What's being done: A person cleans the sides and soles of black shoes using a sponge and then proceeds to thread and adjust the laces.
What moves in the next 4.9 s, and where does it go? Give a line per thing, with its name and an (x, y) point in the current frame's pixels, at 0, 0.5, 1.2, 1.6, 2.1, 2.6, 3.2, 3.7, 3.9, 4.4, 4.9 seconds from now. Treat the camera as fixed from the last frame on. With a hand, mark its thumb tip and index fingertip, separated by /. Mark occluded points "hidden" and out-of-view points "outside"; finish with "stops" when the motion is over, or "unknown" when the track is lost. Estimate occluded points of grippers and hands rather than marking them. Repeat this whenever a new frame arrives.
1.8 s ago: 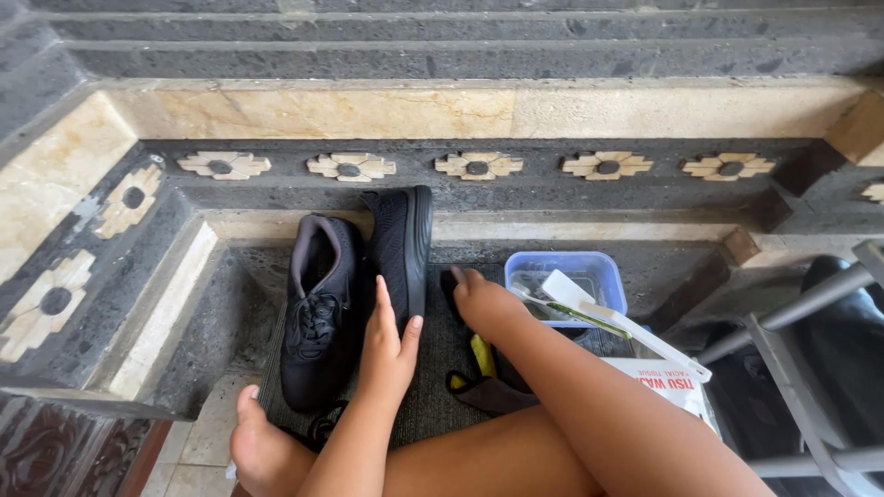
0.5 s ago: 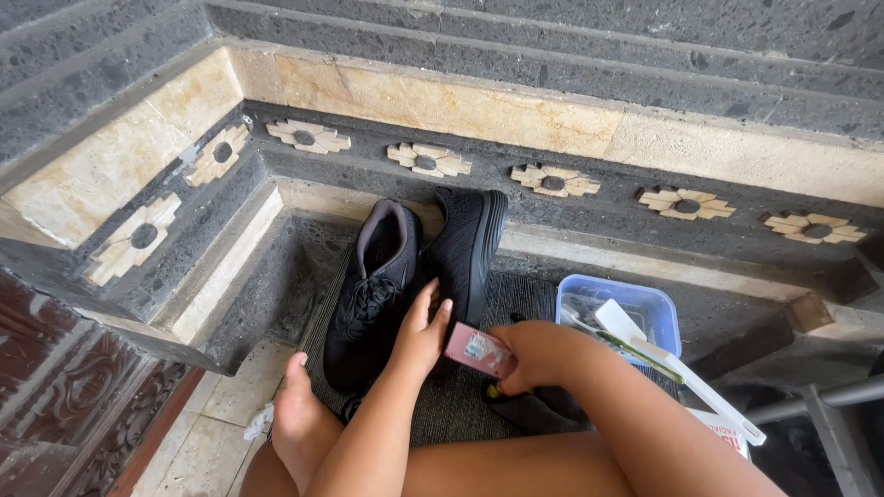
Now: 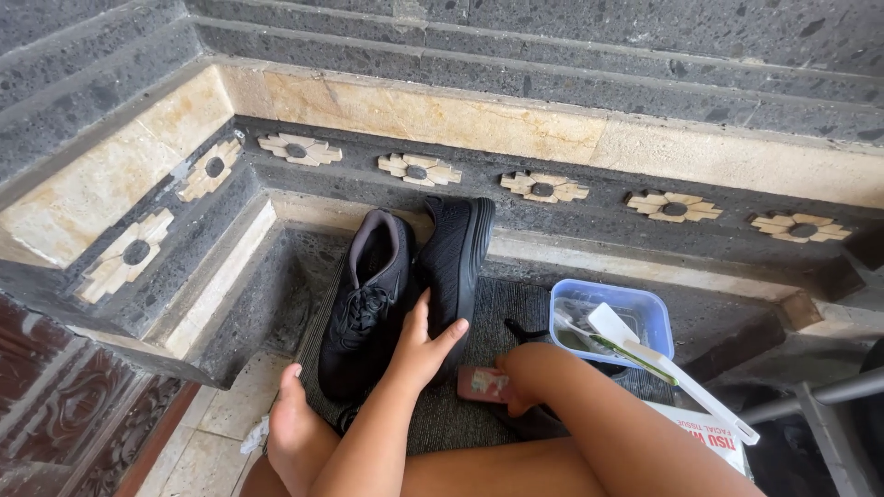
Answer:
black sneaker without laces: (452, 273) (452, 271) (474, 275) (473, 274) (496, 295) (490, 302) (492, 304) (495, 309) (495, 308) (468, 293) (453, 296)
small pink shoe brush: (483, 385) (492, 318) hidden hidden hidden hidden hidden hidden (526, 309) (508, 318) (491, 327)
left hand: (463, 323)/(429, 287) (446, 310)/(434, 290) (484, 338)/(449, 288) (495, 348)/(451, 289) (478, 334)/(457, 289) (481, 332)/(441, 302) (469, 335)/(451, 298) (471, 334)/(455, 300) (465, 331)/(456, 299) (432, 316)/(445, 309) (420, 308)/(433, 306)
right hand: (512, 418)/(503, 376) (491, 345)/(517, 319) (503, 340)/(505, 296) (503, 330)/(504, 292) (526, 272)/(537, 253) (489, 295)/(538, 258) (491, 292)/(538, 256) (534, 264)/(533, 255) (542, 268)/(535, 259) (498, 336)/(488, 310) (485, 311)/(503, 294)

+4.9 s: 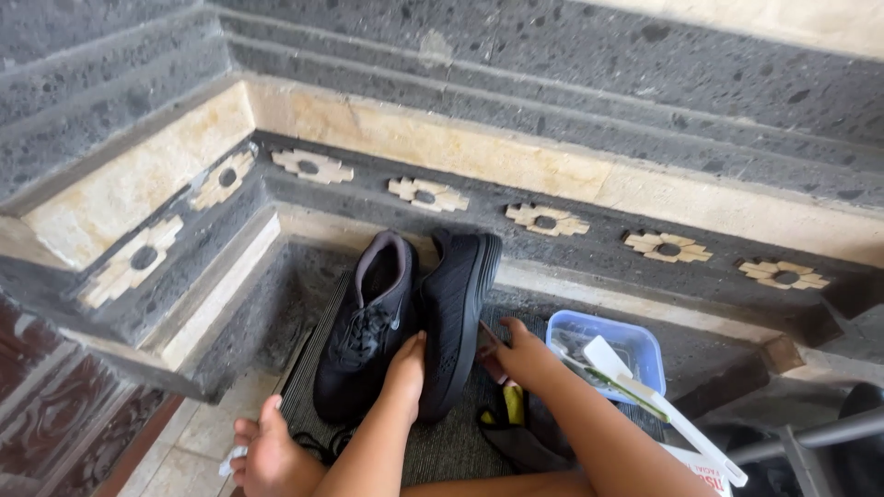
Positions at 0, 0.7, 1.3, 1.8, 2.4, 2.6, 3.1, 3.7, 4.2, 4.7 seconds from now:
black sneaker without laces: (453, 320) (448, 326) (444, 325) (448, 327) (450, 313) (450, 313) (491, 365) (458, 376) (456, 372) (465, 280)
black sneaker with laces: (365, 329) (365, 329) (365, 329) (365, 329) (365, 329) (365, 329) (365, 329) (366, 316) (395, 324) (386, 307)
small pink shoe brush: (492, 353) (526, 274) (508, 294) (493, 353) (490, 384) stops
left hand: (420, 331)/(432, 330) (419, 332)/(429, 333) (420, 331)/(430, 331) (417, 333)/(412, 324) (482, 367)/(429, 321) (483, 368)/(436, 326) (454, 352)/(420, 328) (392, 322)/(336, 294) (396, 332)/(376, 310) (383, 317)/(354, 302)
right hand: (485, 337)/(502, 321) (523, 299)/(552, 271) (509, 306)/(536, 267) (496, 311)/(502, 312) (549, 288)/(648, 269) (535, 291)/(620, 272) (470, 346)/(497, 301) (453, 354)/(473, 302) (467, 349)/(493, 336) (471, 292)/(492, 281)

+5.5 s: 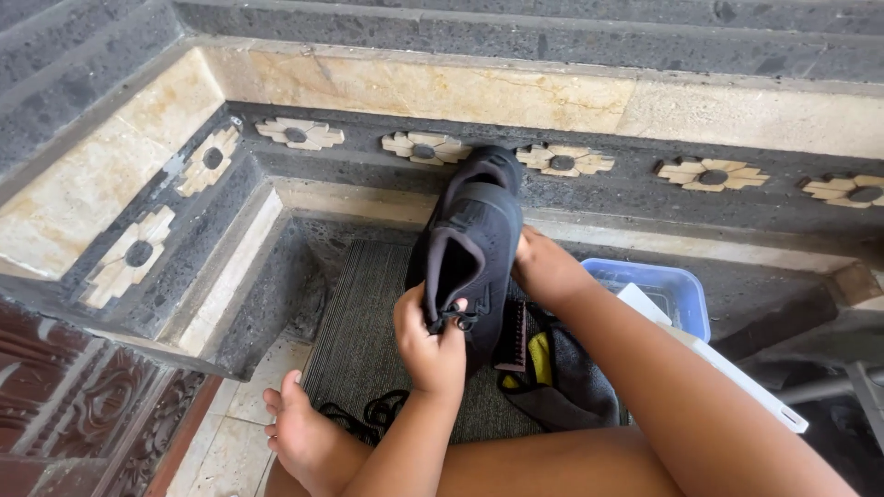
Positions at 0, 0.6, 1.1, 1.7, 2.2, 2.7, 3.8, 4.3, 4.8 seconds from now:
black sneaker without laces: (463, 207) (432, 207) (429, 257) stops
black sneaker with laces: (467, 280) (468, 271) (521, 250) (507, 255) (507, 257) (497, 276) (500, 270) (510, 274) (503, 277)
black shoelace of the laced sneaker: (372, 302) (372, 302) (372, 302) (372, 302) (372, 302) (372, 302) (372, 302) (372, 302) (495, 282)
left hand: (462, 300)/(431, 287) (467, 288)/(433, 274) (520, 254)/(486, 236) (505, 264)/(475, 230) (520, 308)/(491, 250) (488, 386)/(500, 324) (483, 378)/(499, 332) (505, 323)/(501, 308) (501, 324)/(499, 315)
right hand: (503, 251)/(506, 234) (503, 265)/(498, 226) (557, 245)/(544, 236) (541, 250)/(533, 243) (549, 305)/(547, 291) (572, 345)/(565, 328) (657, 247)/(651, 230) (651, 325)/(636, 317) (611, 351)/(608, 335)

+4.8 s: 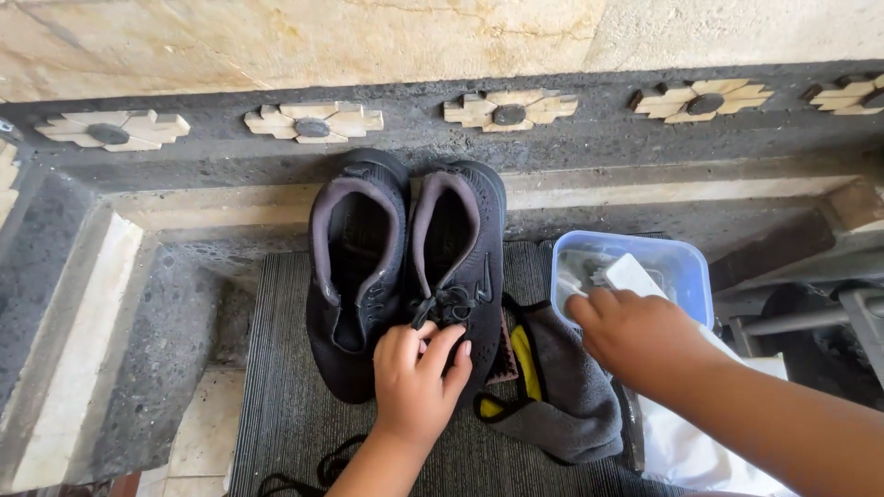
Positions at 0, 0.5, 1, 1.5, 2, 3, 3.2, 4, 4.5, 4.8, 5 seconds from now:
black shoelace of the laced sneaker: (445, 308) (450, 309) (447, 317) (459, 315) (467, 315) (470, 312) (469, 315) (469, 321) (452, 334) stops
left hand: (463, 343)/(459, 331) (461, 345)/(461, 333) (488, 375)/(487, 380) (499, 360)/(499, 342) (494, 359)/(498, 359) (459, 338)/(452, 308) (459, 343)/(455, 311) (455, 335)/(447, 311) (444, 344)/(423, 306) stops
right hand: (593, 334)/(588, 314) (670, 341)/(611, 320) (555, 337)/(546, 310) (490, 329)/(478, 320) (515, 325)/(520, 336) (490, 341)/(502, 318) (492, 337)/(487, 336) (506, 317)/(544, 363) (479, 392)/(498, 402) (477, 404)/(478, 397) (476, 392)/(466, 379)

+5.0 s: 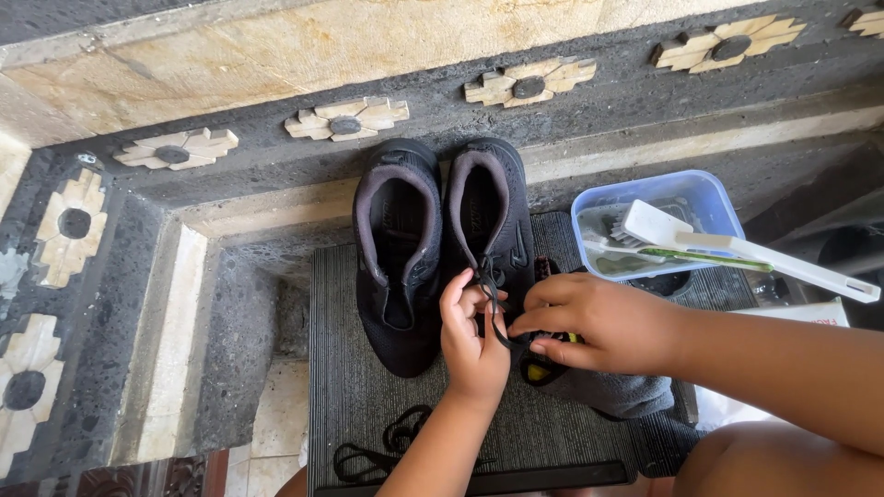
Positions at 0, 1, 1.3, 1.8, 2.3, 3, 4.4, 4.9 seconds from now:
black sneaker with laces: (489, 250) (489, 256) (489, 255) (491, 254) (491, 271) (493, 260) stops
black shoelace of the laced sneaker: (495, 294) (487, 273) (491, 261) (497, 281) (492, 308) hidden (502, 301) (502, 301)
left hand: (489, 303)/(468, 269) (427, 293)/(461, 275) (422, 275)/(462, 254) (461, 295)/(498, 296) (469, 320)/(477, 349) (489, 289)/(494, 270) (245, 433)/(235, 413) unknown
right hand: (528, 342)/(517, 333) (560, 265)/(561, 260) (614, 208)/(646, 229) (603, 286)/(648, 309) (538, 300)/(531, 271) (541, 313)/(528, 299) (705, 278)/(718, 264) unknown

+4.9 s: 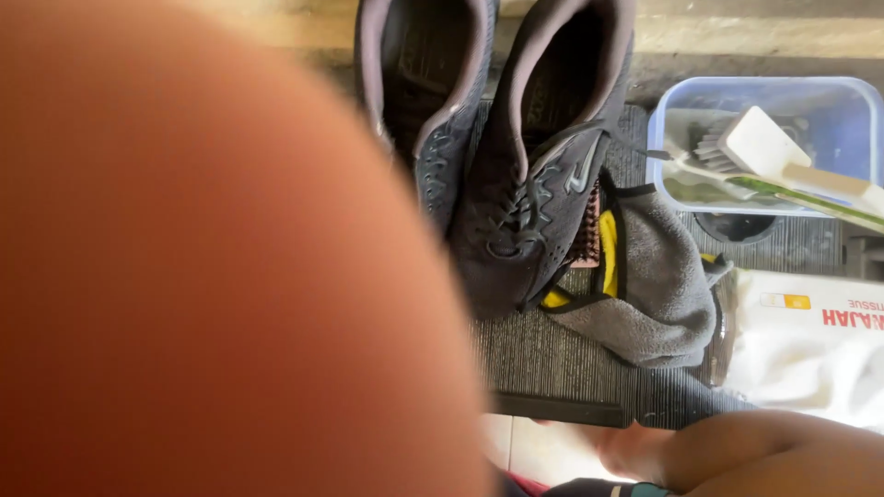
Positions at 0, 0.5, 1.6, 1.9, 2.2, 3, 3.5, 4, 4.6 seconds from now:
black sneaker with laces: (539, 159) (539, 159) (550, 162) (554, 156) (555, 154) (560, 153) (560, 152) (561, 152) (556, 161)
black shoelace of the laced sneaker: (529, 207) (529, 207) (542, 214) (541, 210) (554, 213) (553, 216) (554, 216) (557, 225) (553, 217)

